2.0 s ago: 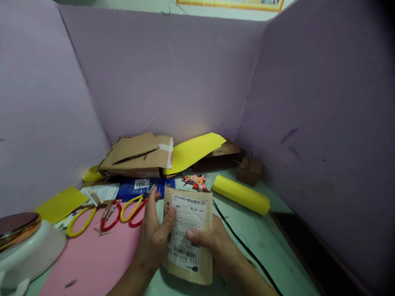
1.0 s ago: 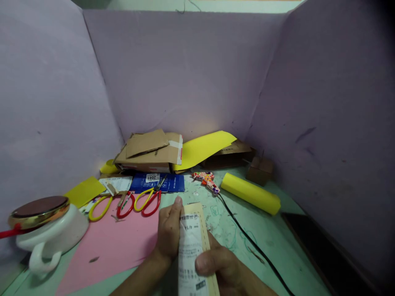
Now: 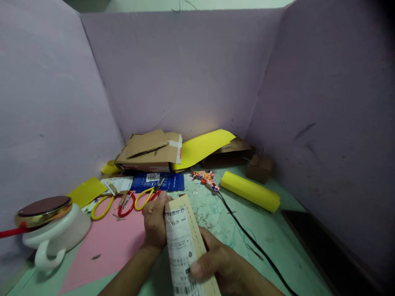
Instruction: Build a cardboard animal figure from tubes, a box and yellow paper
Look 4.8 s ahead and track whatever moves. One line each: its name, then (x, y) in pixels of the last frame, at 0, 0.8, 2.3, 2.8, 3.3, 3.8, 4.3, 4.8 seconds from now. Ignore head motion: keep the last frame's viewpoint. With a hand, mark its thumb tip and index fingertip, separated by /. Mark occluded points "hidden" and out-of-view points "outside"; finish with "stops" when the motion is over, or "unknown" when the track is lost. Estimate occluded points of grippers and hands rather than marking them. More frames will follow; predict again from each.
cardboard piece with orange print and shipping label: (188, 248) (205, 215) (200, 260) (198, 261) (198, 265) (195, 260) (196, 253) (196, 258)
left hand: (168, 195)/(167, 218) (181, 193)/(185, 206) unknown
right hand: (193, 283)/(171, 243) (195, 237)/(200, 221) outside outside outside/(237, 286) (202, 214)/(198, 213) (202, 218)/(199, 216) (203, 219)/(200, 217)

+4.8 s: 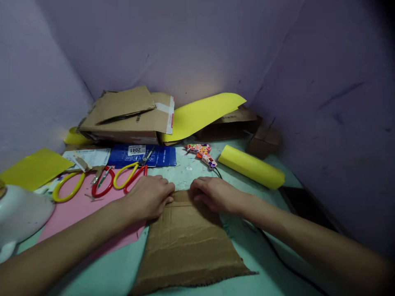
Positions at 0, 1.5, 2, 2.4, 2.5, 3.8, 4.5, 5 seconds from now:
cardboard piece with orange print and shipping label: (188, 238) (189, 243) (185, 243) (184, 245) (186, 241) (184, 241) (193, 198) (171, 205)
left hand: (172, 197)/(170, 199) (163, 202)/(170, 204) (161, 201)/(164, 203) (158, 206)/(165, 208) (156, 205)/(163, 207) (153, 206)/(161, 210) (117, 182)/(122, 162) unknown
right hand: (196, 198)/(193, 195) (211, 199)/(206, 200) (191, 203)/(186, 198) (191, 201)/(189, 198) (199, 199)/(198, 198) (193, 200)/(190, 198) (233, 176)/(232, 180) (217, 191)/(209, 195)

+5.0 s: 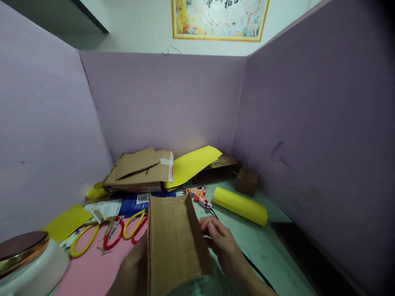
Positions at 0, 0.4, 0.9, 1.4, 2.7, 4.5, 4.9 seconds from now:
cardboard piece with orange print and shipping label: (175, 243) (174, 246) (186, 275) (184, 287) (180, 257) hidden hidden
yellow paper-covered tube: (240, 206) (240, 206) (240, 206) (240, 206) (240, 206) (240, 202) (249, 186)
right hand: (206, 226)/(204, 233) (200, 279)/(202, 206) (206, 287)/(216, 241) outside/(204, 259) (195, 241)/(193, 238) (254, 209)/(269, 197) (256, 210)/(250, 223)

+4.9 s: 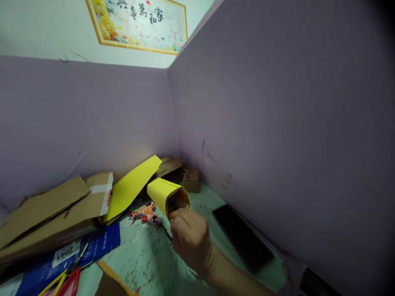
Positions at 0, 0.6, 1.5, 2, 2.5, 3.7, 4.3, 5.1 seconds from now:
cardboard piece with orange print and shipping label: hidden hidden outside outside outside (108, 266) outside outside
yellow paper-covered tube: (168, 197) (181, 202) (176, 210) stops
right hand: (177, 219)/(173, 236) (193, 209)/(197, 212) outside outside unknown

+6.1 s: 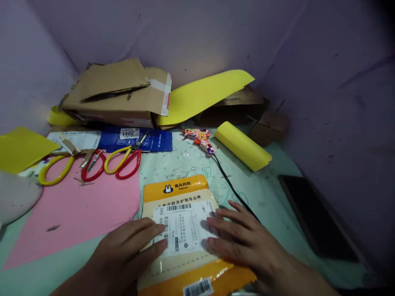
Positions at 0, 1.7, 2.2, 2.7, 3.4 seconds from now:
left hand: (149, 259)/(167, 244) (159, 295)/(173, 269) unknown
right hand: (224, 278)/(204, 247) (193, 265)/(189, 257) unknown

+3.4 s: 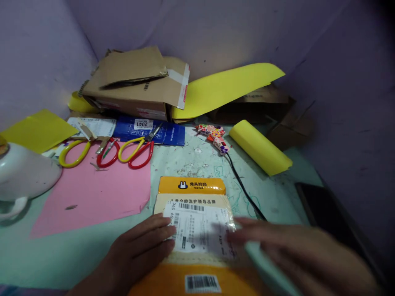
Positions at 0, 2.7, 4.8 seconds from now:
cardboard piece with orange print and shipping label: (194, 232) (197, 242) (198, 222)
left hand: (161, 254)/(178, 243) (163, 244)/(176, 242) unknown
right hand: (252, 247)/(228, 232) (268, 260)/(242, 225) (212, 237)/(206, 231)

